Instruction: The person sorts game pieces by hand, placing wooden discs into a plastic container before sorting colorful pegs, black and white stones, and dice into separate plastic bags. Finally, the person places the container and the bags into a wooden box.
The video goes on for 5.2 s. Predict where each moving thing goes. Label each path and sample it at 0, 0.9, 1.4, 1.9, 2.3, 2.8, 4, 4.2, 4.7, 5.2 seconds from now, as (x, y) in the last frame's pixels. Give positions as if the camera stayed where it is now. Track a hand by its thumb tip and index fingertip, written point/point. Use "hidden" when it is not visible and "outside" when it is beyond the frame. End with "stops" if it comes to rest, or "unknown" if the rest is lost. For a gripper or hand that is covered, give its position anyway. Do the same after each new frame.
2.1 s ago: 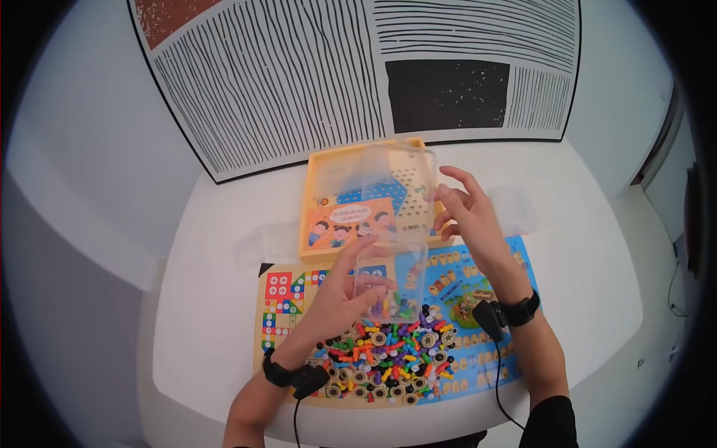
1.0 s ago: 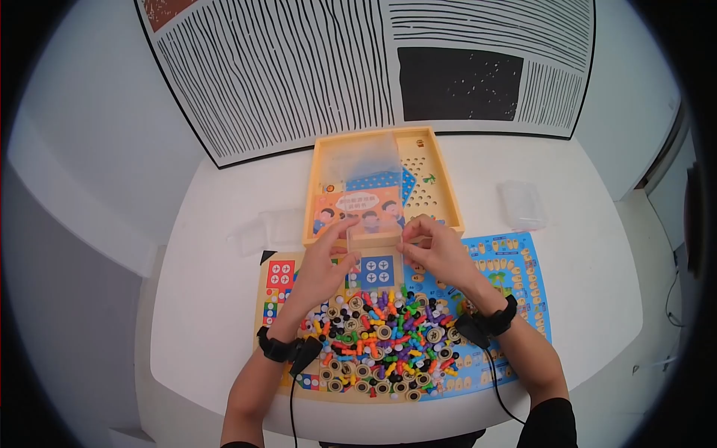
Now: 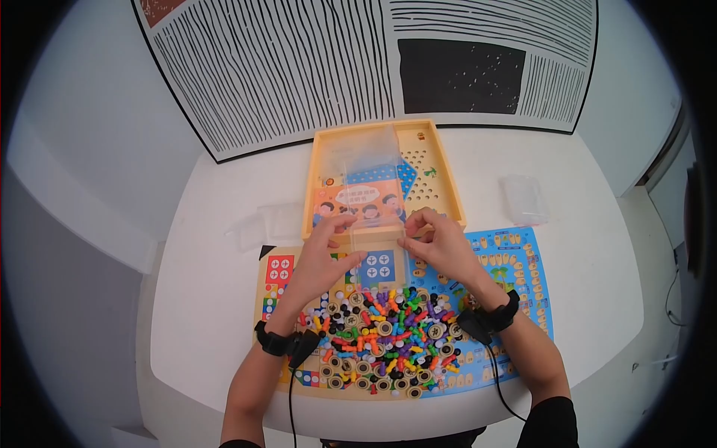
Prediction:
wooden disc with black character: (436, 330) (436, 330) (436, 330) (436, 330) (436, 330) (436, 330) (428, 307) (428, 310) (421, 285) (412, 278)
left hand: (365, 257)/(353, 220) (369, 263)/(361, 227) (368, 262)/(358, 227) (368, 263)/(361, 235) (365, 255)/(356, 227) (348, 317)/(350, 303) (346, 307)/(345, 288) (355, 306)/(349, 289) stops
right hand: (401, 241)/(412, 232) (401, 250)/(412, 240) (400, 258)/(415, 250) (402, 265)/(419, 259) (401, 265)/(424, 260) (457, 295)/(466, 285) (433, 314)/(431, 297) (434, 318)/(430, 307) (426, 292)/(426, 283) (417, 284)/(417, 276)

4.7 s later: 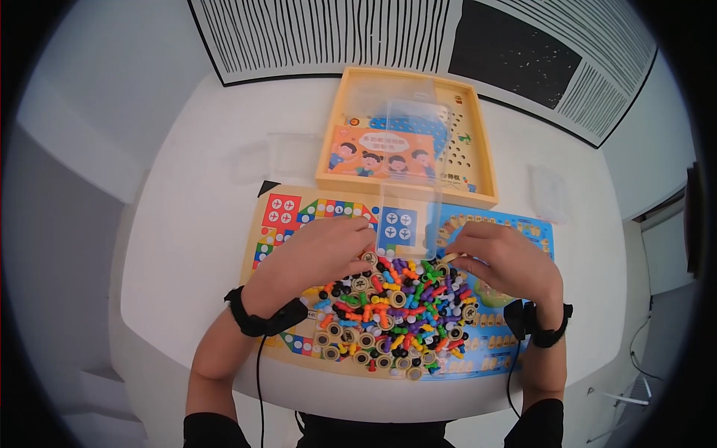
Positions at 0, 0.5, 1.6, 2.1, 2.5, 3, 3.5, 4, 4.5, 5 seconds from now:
wooden disc with black character: (449, 259) (442, 249) (425, 247) stops
wooden disc with black character: (369, 260) (369, 260) (392, 244) (385, 245) stops
wooden disc with black character: (469, 312) (469, 312) (469, 312) (468, 308) (463, 295) (409, 246) stops
wooden disc with black character: (361, 284) (361, 284) (361, 284) (361, 284) (361, 284) (361, 284) (361, 284) (363, 282) (371, 273) (392, 229)
wooden disc with black character: (397, 299) (397, 299) (397, 299) (397, 299) (397, 299) (397, 299) (397, 299) (398, 300) (398, 299) (415, 257)
left hand: (368, 268)/(362, 251) (373, 269)/(363, 249) (391, 256)/(392, 240) (376, 245)/(386, 230) (361, 297)/(371, 281) (351, 291)/(355, 275) (354, 290)/(352, 272) (355, 291)/(351, 275) (363, 283)/(367, 271) (392, 240)/(396, 224)
right hand: (456, 268)/(455, 257) (448, 257)/(449, 248) (444, 253)/(441, 239) (475, 317)/(471, 302) (471, 303)/(470, 296) (417, 248)/(415, 239) (413, 299)/(403, 281) (407, 312)/(407, 299) (407, 302)/(405, 292) (419, 268)/(418, 260)

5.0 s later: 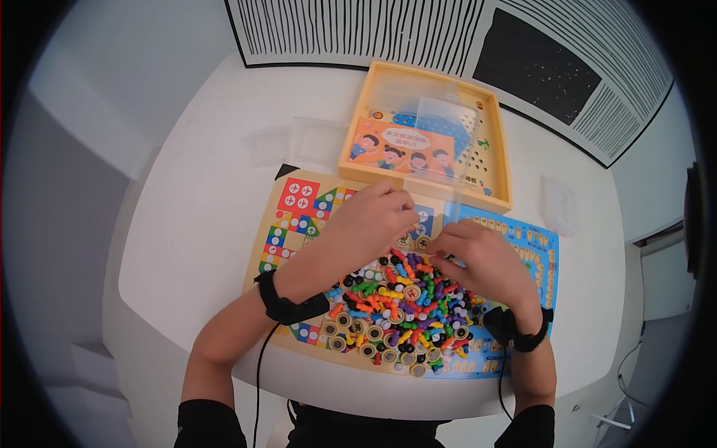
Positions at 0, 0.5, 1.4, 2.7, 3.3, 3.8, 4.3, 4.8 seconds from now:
wooden disc with black character: (431, 253) hidden hidden (422, 226) stops
wooden disc with red character: (411, 292) (411, 292) (411, 292) (411, 292) (411, 292) (411, 292) (411, 285) (442, 211)
wooden disc with black character: hidden hidden (361, 254) (402, 228) (434, 225) stops
left hand: (410, 234)/(415, 219) (364, 249)/(366, 234) (353, 257)/(356, 245) (389, 244)/(386, 225) (424, 226)/(416, 199) (372, 315)/(375, 294) (365, 315)/(366, 300) (364, 303)/(362, 288)
right hand: (435, 264)/(434, 256) (417, 271)/(412, 258) (401, 279)/(397, 267) (426, 234)/(425, 216) (431, 234)/(434, 222) (435, 265)/(429, 250) (424, 297)/(427, 284) (453, 218)/(459, 210)

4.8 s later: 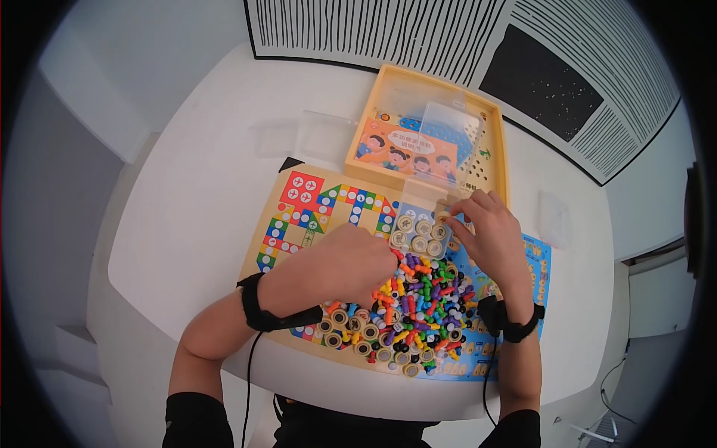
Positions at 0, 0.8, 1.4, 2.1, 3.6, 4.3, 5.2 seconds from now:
wooden disc with red character: hidden hidden hidden (398, 251) (426, 211) stops
wooden disc with red character: hidden hidden hidden hidden hidden (464, 332) (459, 260)
left hand: (363, 301)/(362, 286) (369, 290)/(374, 283) (354, 271)/(359, 259) (369, 251)/(373, 235) (324, 343)/(331, 325) (320, 317)/(328, 308) (365, 312)/(370, 302)
right hand: (454, 222)/(460, 215) (438, 243)/(439, 233) (366, 322)/(362, 310) (402, 262)/(404, 250) (470, 345)/(457, 334) (479, 324)/(474, 313) (464, 266)/(464, 258)

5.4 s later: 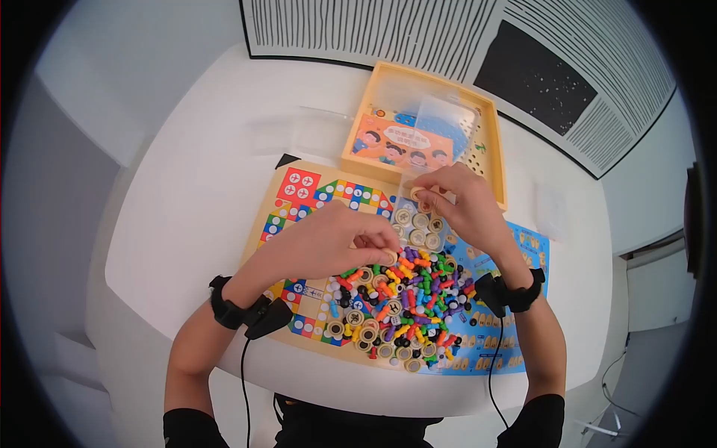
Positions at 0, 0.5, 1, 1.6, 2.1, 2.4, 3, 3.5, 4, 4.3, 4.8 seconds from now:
wooden disc with red character: (389, 256) (395, 226) (422, 187) (415, 186) stops
wooden disc with red character: hidden hidden hidden hidden hidden hidden hidden hidden hidden (416, 360) (403, 350)
left hand: (390, 265)/(391, 255) (393, 230)/(397, 224) (424, 192)/(422, 183) (410, 197)/(405, 186) (344, 306)/(350, 293) (359, 292)/(366, 275) (359, 277)/(363, 261) (377, 306)/(389, 287) (367, 342)/(379, 325) (362, 325)/(377, 310) (372, 334)/(377, 304)
right hand: (423, 197)/(422, 186) (447, 241)/(442, 228) (475, 232)/(475, 220) (438, 290)/(434, 277) (384, 333)/(374, 321) (376, 330)/(370, 320) (432, 191)/(428, 179) (444, 331)/(435, 312) (427, 339)/(420, 332) (430, 358)/(427, 348) (424, 357)/(423, 354)

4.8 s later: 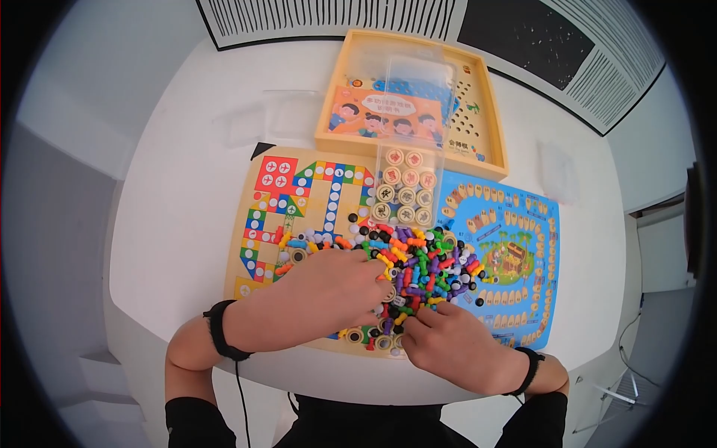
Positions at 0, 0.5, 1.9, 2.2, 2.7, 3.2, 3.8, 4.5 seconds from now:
wooden disc with red character: (403, 339) (447, 236) (431, 162) stops
wooden disc with black character: (388, 293) (388, 293) (385, 294) (384, 293) (426, 210) (417, 202) (416, 209) hidden
left hand: (368, 326)/(370, 293) (367, 299)/(354, 268) (356, 295)/(362, 272) (355, 297)/(360, 272) (347, 299)/(358, 272) (376, 278)/(375, 249) (371, 265)/(364, 242) (380, 270)/(407, 227)
right hand: (427, 345)/(426, 342) (462, 236)/(463, 225) (397, 308)/(393, 290) (390, 293)/(395, 289) (434, 216)/(434, 207) (423, 218)/(423, 199) (420, 220)/(419, 207) (424, 228)/(425, 217)

